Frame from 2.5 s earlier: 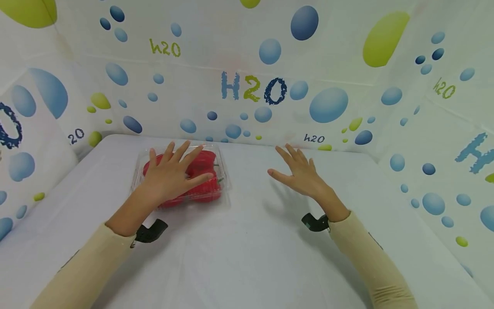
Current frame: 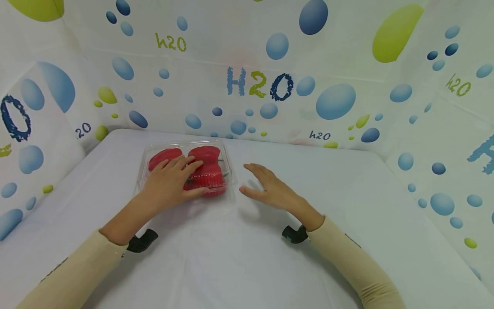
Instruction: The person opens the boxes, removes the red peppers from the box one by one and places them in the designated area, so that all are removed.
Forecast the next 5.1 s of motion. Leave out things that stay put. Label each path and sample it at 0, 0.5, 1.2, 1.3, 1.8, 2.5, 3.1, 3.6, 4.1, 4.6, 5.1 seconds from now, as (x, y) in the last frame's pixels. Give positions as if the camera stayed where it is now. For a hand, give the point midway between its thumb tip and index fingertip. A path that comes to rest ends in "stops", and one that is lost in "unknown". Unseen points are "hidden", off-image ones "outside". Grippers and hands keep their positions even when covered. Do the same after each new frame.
left hand: (195, 177) (196, 177) (197, 180) (197, 180) (199, 183) (196, 182) (189, 176) (185, 177) (183, 177) (182, 178) (177, 177)
right hand: (237, 178) (232, 184) (226, 184) (227, 183) (228, 182) (226, 181) (225, 175) stops

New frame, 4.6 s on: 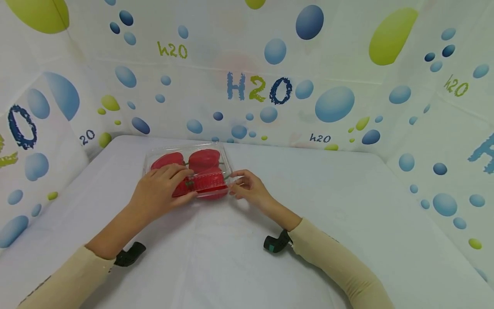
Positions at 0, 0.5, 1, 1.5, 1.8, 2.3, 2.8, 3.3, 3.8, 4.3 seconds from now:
left hand: (186, 184) (180, 183) (175, 182) (173, 184) (172, 184) (169, 185) stops

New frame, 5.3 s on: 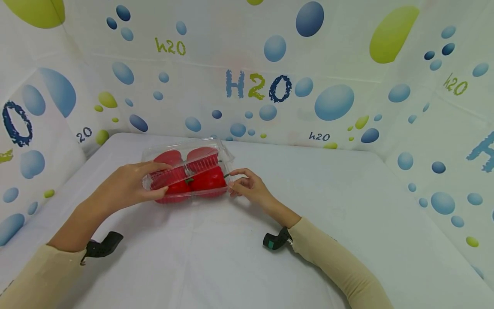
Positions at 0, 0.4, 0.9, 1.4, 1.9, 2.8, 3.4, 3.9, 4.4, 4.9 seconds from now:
left hand: (163, 181) (162, 180) (161, 180) (159, 180) (158, 180) (156, 178) (155, 178) (154, 178) (151, 176) (149, 169)

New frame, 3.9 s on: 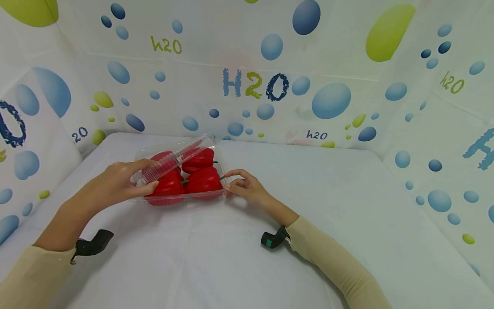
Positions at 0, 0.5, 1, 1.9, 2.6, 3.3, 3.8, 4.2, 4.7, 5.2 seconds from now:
left hand: (150, 178) (147, 176) (146, 169) (121, 145) (125, 147) (131, 160) (136, 167) (138, 170) (138, 175) (137, 174)

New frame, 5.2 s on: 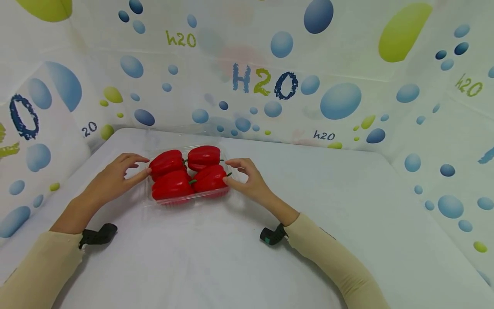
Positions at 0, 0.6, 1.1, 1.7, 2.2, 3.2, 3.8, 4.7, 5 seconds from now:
right hand: (220, 171) (213, 170) (208, 174) (206, 175) (206, 175) (208, 173) (209, 174) (209, 174) (212, 166)

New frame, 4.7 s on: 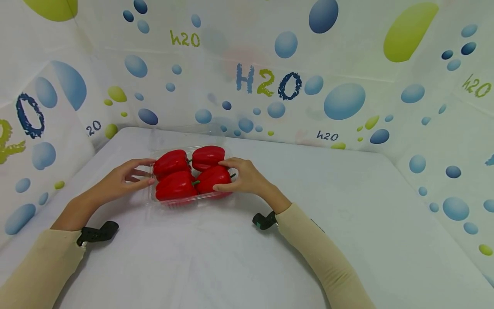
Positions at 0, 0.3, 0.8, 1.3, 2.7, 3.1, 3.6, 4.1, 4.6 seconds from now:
red bell pepper: (214, 180) (216, 174) (216, 174) (215, 174) (222, 165) (225, 163) (232, 159) (236, 155) (242, 152)
right hand: (211, 175) (214, 167) (215, 167) (215, 166) (222, 157) (225, 154) (232, 149) (237, 146) (242, 144)

